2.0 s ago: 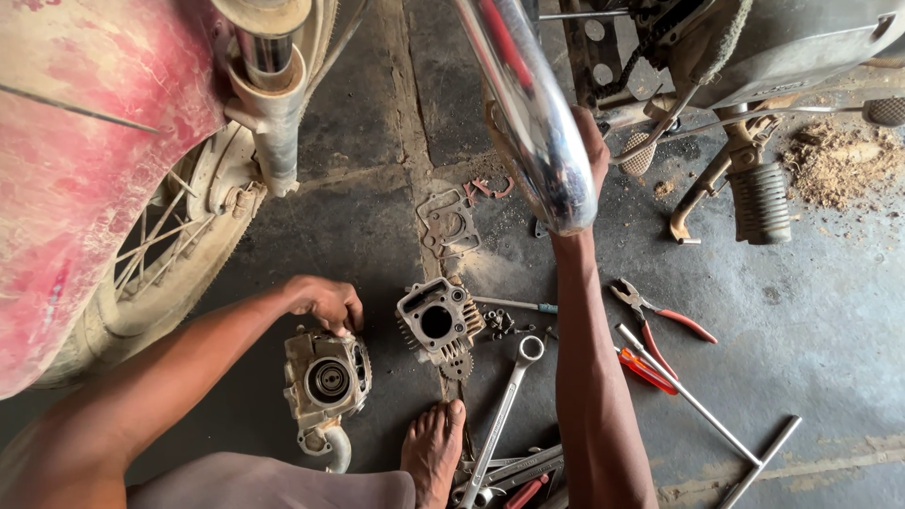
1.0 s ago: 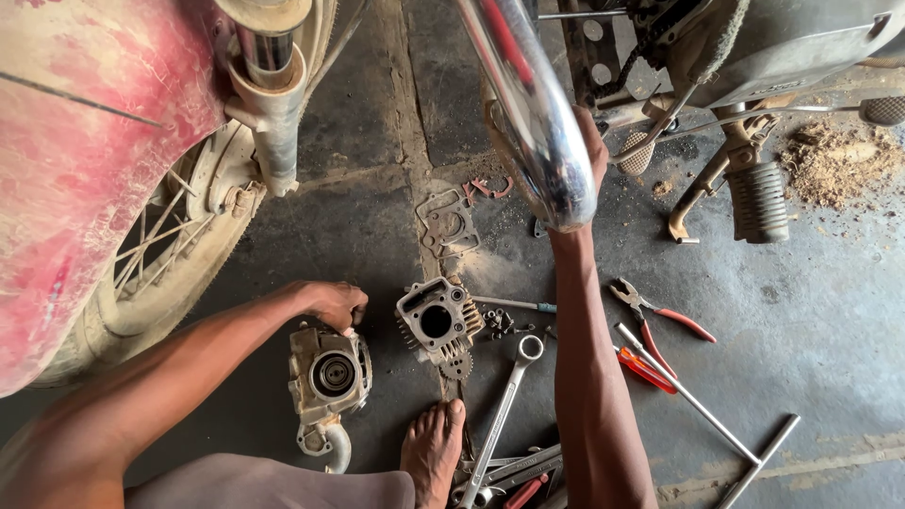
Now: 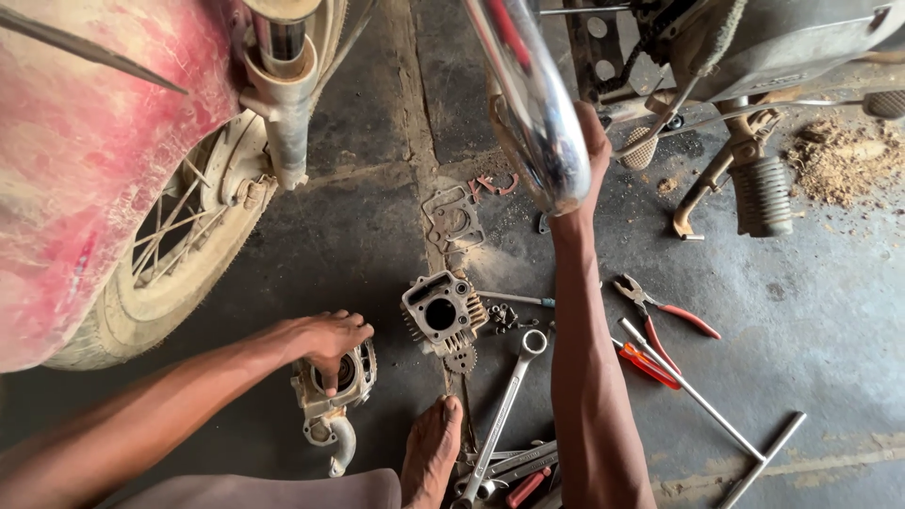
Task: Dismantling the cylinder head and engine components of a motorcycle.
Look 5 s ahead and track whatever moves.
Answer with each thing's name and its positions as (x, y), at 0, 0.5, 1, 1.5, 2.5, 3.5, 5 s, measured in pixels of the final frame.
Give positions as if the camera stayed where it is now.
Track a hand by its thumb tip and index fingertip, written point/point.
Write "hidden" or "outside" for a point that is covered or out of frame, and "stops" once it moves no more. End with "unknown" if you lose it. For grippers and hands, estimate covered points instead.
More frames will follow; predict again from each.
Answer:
cylinder head with intake pipe: (334, 378) (332, 373) (332, 373) (328, 355) (323, 348) (323, 345) (334, 353)
left hand: (326, 397)/(364, 336) (340, 374)/(352, 325) (326, 372)/(350, 326) (321, 335)/(348, 306) (320, 324)/(348, 304) (318, 320)/(348, 304) (322, 335)/(341, 301)
right hand: (540, 128)/(549, 107) (536, 127)/(549, 101) (533, 131)/(549, 101) (573, 114)/(553, 115) stops

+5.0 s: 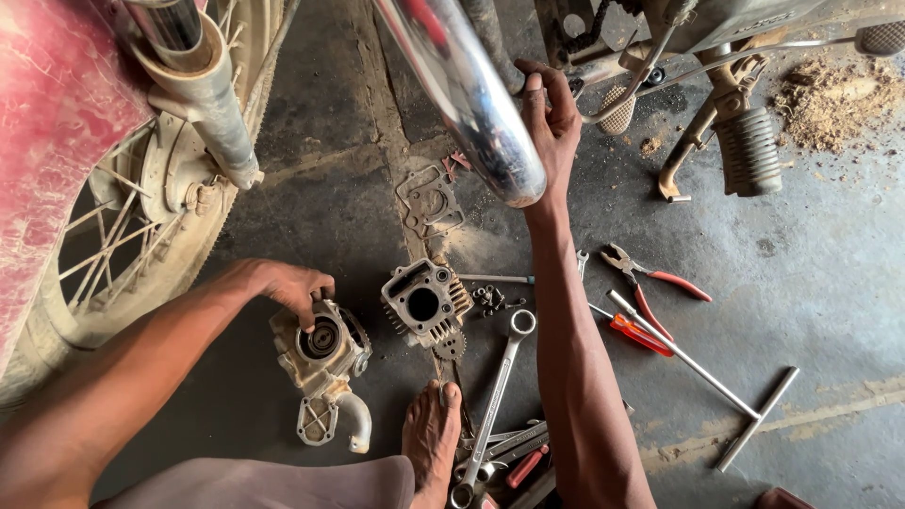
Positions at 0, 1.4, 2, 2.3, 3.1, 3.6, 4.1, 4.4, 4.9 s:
left hand: (307, 333)/(327, 297) (410, 300)/(397, 283) (416, 294)/(393, 283) (407, 296)/(388, 280) (411, 300)/(402, 265) (433, 305)/(436, 266) (413, 306)/(430, 276) (406, 313)/(419, 260) (415, 300)/(400, 286)

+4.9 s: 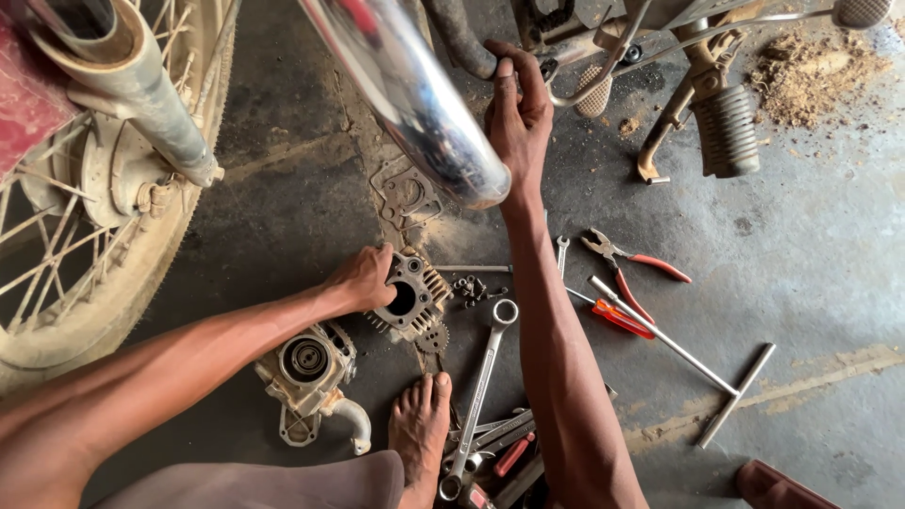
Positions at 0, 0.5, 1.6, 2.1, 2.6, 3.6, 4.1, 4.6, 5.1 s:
finned cylinder block: (407, 297) (365, 310) (350, 321) stops
timing chain: hidden hidden (562, 9) (562, 9) (562, 9) (576, 7) outside outside outside
left hand: (400, 287)/(385, 273) (350, 302)/(339, 277) (416, 46)/(413, 8) (424, 66)/(430, 58) (432, 79)/(441, 60) (419, 82)/(433, 78) (423, 69)/(433, 77) (433, 54)/(448, 60) (438, 55)/(436, 76)
right hand: (503, 63)/(488, 46) (513, 59)/(499, 43) (412, 282)/(401, 271) (479, 255)/(475, 258) (469, 251)/(478, 247) (502, 35)/(537, 14) (483, 36)/outside (453, 26)/outside (447, 18)/outside

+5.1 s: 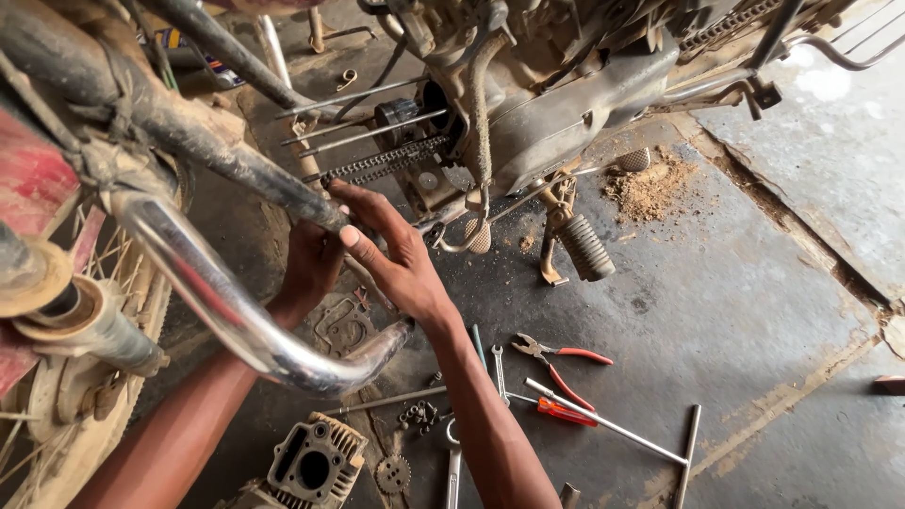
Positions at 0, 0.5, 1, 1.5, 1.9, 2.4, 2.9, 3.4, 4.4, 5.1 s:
red-handled screwdriver: (549, 407) (549, 407) (549, 407) (549, 407) (549, 407) (537, 408) (539, 415) (611, 393) (618, 239) (645, 230)
timing chain: (379, 165) (382, 164) (382, 178) (365, 191) (360, 178) (368, 193) (369, 195) (375, 189) stops
left hand: (347, 225)/(350, 236) (320, 215)/(316, 198) (342, 227)/(351, 204) (336, 222)/(338, 223) (325, 206)/(319, 220) (337, 209)/(331, 226) (346, 219)/(334, 213) (347, 212)/(340, 221) stops
right hand: (345, 235)/(336, 188) (333, 241)/(335, 187) (328, 246)/(338, 199) (401, 252)/(406, 232) (558, 417)/(542, 391) (546, 451)/(538, 426) (554, 422)/(552, 394) (598, 390)/(587, 390) (625, 228)/(598, 252) (663, 224)/(627, 250)

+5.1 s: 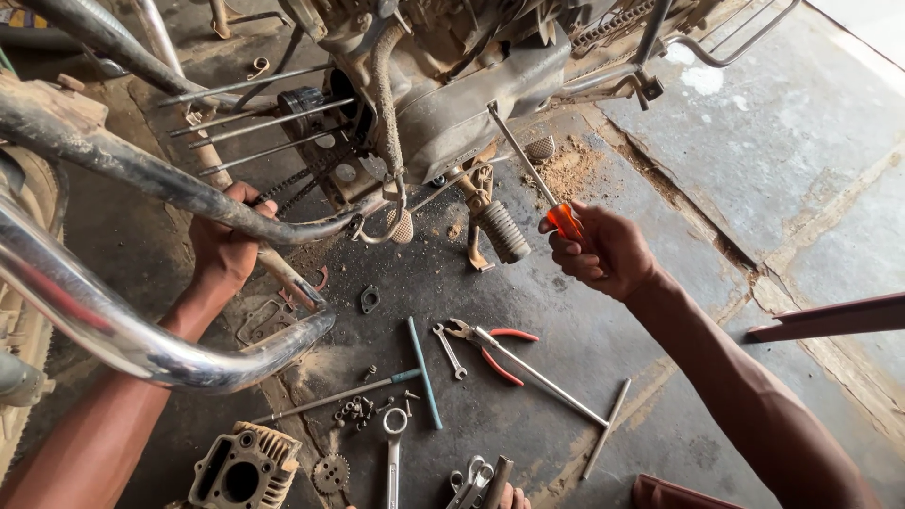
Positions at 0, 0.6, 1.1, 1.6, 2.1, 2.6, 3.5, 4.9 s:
red-handled screwdriver: (557, 211) (556, 210) (550, 211) (569, 196) (554, 206) (548, 211) (557, 206) (547, 210)
right hand: (578, 206)/(548, 232) (574, 208)/(552, 210) (562, 194)/(550, 234) (561, 207)/(577, 228) (568, 202)/(546, 221) (559, 204)/(534, 220) (577, 201)/(561, 199) (562, 199)/(540, 229)

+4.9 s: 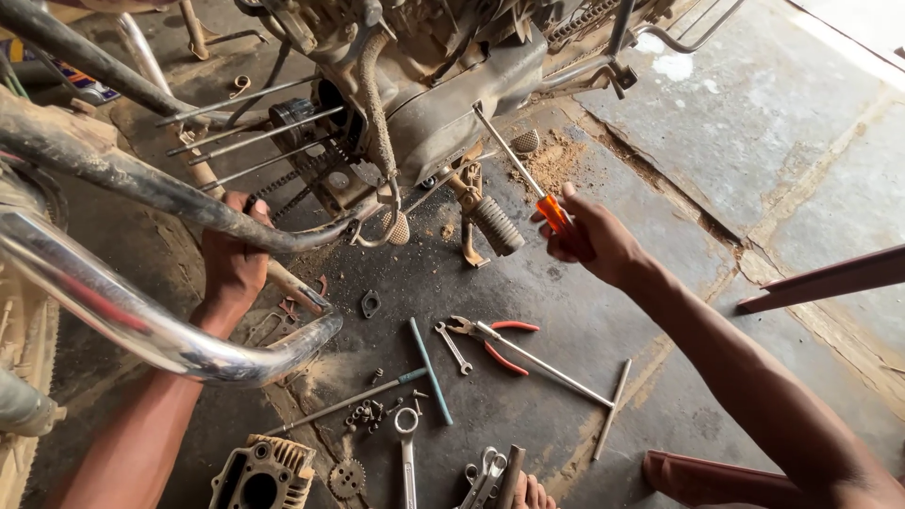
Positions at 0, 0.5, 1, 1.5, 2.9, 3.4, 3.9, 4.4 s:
right hand: (560, 192)/(540, 223) (574, 188)/(546, 219) (567, 196)/(544, 221) (562, 200)/(555, 209) (566, 193)/(555, 201) (557, 204)/(535, 219) (564, 199)/(542, 219) (553, 201)/(538, 227)

